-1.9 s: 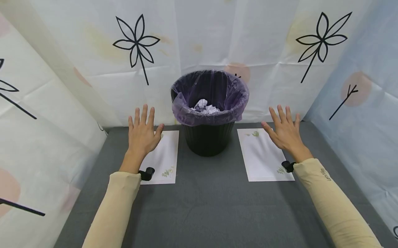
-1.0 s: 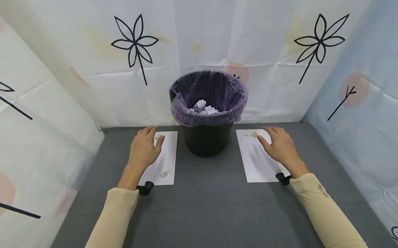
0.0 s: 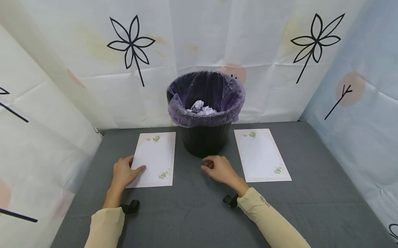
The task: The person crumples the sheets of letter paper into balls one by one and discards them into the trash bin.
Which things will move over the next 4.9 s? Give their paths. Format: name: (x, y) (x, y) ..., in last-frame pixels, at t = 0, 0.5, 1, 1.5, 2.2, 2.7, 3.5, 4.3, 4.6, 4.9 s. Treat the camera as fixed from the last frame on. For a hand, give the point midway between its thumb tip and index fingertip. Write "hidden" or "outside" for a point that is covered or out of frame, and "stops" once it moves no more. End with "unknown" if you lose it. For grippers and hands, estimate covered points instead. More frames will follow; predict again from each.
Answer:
right hand: (201, 165) (184, 164) (175, 163) (169, 165) (169, 164) (170, 163) (171, 164) (171, 165) (172, 164) (173, 161)

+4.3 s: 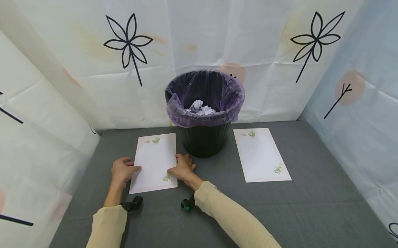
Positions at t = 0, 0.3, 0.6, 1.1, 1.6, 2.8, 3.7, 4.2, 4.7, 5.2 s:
white letter paper with floral corners: (155, 162) (154, 163) (155, 163) (151, 162) (151, 158) (185, 162) (200, 147) (207, 142) (204, 138) (206, 143)
left hand: (131, 165) (134, 166) (132, 165) (130, 168) (136, 164) (160, 144) (155, 135) (165, 140) (168, 137) (175, 140)
right hand: (170, 165) (171, 165) (172, 161) (168, 156) (166, 154) (201, 152) (241, 137) (250, 131) (238, 139) (227, 139)

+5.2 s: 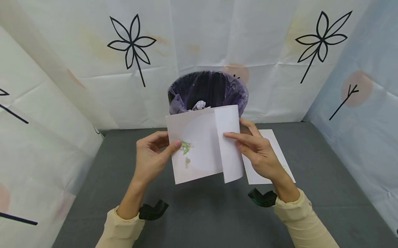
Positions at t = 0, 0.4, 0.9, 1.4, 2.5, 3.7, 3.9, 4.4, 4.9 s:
white letter paper with floral corners: (208, 144) (210, 144) (212, 140) (218, 141) (211, 143) (213, 144) (211, 145) (212, 144) (215, 148)
left hand: (177, 141) (183, 142) (186, 138) (200, 137) (208, 139) (206, 137) (205, 138) (207, 142) (207, 145)
right hand: (230, 140) (228, 134) (226, 133) (223, 134) stops

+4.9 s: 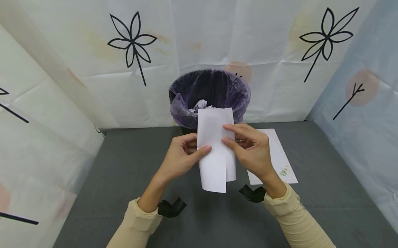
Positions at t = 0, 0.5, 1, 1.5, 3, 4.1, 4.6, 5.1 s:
white letter paper with floral corners: (216, 148) (208, 143) (209, 144) (210, 145) (216, 136) (216, 131) stops
left hand: (209, 146) (201, 139) (204, 140) (205, 141) (207, 137) (205, 129) (207, 130) (213, 136)
right hand: (223, 135) (227, 156) (223, 156) (222, 153) (222, 147) (223, 138) stops

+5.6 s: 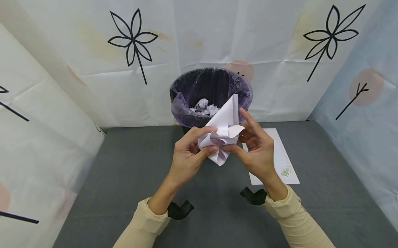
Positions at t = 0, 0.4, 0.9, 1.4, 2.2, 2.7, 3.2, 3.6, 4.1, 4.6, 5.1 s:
white letter paper with floral corners: (221, 133) (222, 135) (220, 137) (216, 139) (213, 137) (213, 137) (214, 137) (217, 138) (212, 140) (212, 138) (210, 136)
left hand: (214, 140) (212, 141) (213, 138) (211, 138) (210, 138) (211, 138) (213, 138) (208, 128) stops
right hand: (233, 129) (230, 131) (226, 138) (227, 138) (228, 135) (226, 134) (225, 130) (228, 132) (219, 142) (215, 141) (215, 138)

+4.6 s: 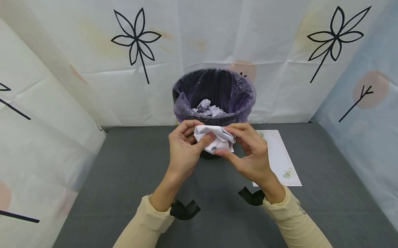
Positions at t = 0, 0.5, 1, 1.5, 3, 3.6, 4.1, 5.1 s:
white letter paper with floral corners: (215, 139) (214, 137) (221, 130) (224, 131) (221, 137) stops
left hand: (209, 131) (210, 129) (214, 127) (219, 129) (219, 139) (223, 140) (220, 140) (219, 139)
right hand: (219, 142) (218, 139) (225, 131) (224, 137) (230, 145) (234, 138) (234, 140) (226, 138)

